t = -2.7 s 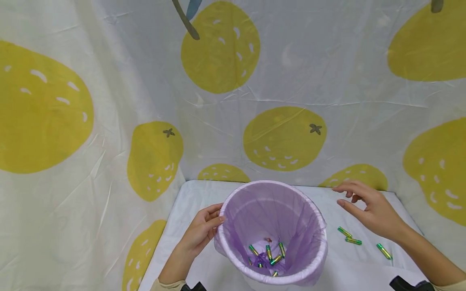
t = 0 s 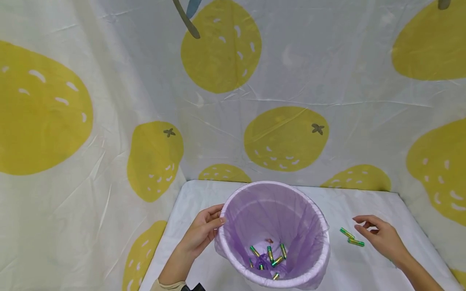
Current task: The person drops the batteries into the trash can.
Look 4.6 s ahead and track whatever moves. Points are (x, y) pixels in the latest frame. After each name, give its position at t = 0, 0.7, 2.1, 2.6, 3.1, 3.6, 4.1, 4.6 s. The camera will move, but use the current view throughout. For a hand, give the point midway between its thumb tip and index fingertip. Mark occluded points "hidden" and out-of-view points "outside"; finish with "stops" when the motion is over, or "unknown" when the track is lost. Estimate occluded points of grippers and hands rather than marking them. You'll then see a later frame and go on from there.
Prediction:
green and gold battery: (356, 242) (356, 242) (356, 242) (356, 241) (356, 242) (357, 242) (364, 240) (363, 234)
right hand: (359, 224) (361, 232) (363, 243) (361, 242) (360, 244) (362, 246) (369, 243) (368, 235)

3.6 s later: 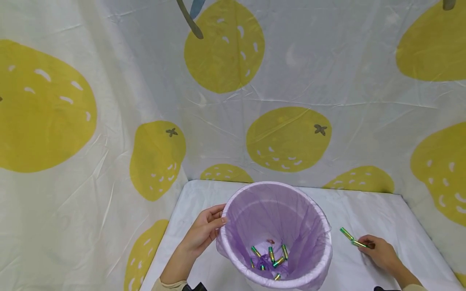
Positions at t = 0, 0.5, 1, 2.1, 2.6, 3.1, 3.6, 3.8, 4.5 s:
green and gold battery: (360, 244) (367, 241) (365, 236) (374, 220) (375, 210) (372, 203) (361, 196) (357, 193) hidden
right hand: (364, 247) (371, 245) (370, 236) (378, 223) (380, 214) (376, 207) (366, 200) (362, 198) unknown

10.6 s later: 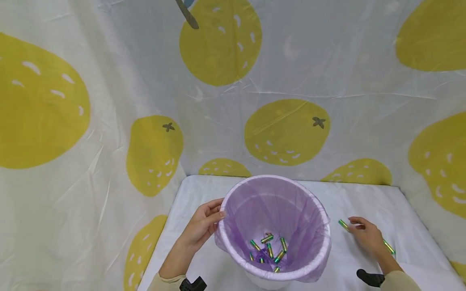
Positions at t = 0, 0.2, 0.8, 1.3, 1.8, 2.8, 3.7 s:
green and gold battery: (344, 226) (345, 226) (348, 227) (351, 228) (353, 222) (352, 196) hidden
right hand: (355, 224) (354, 228) (357, 228) (359, 226) (360, 219) (360, 195) unknown

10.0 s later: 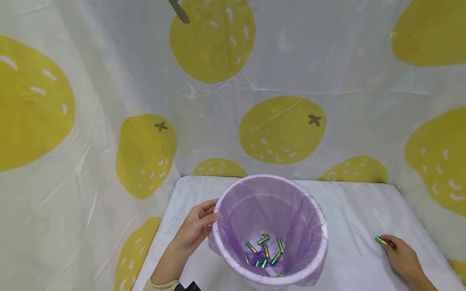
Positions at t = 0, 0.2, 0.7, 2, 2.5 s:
green and gold battery: (383, 242) (382, 239) (382, 228) (367, 203) hidden
right hand: (389, 241) (388, 239) (388, 227) (370, 205) unknown

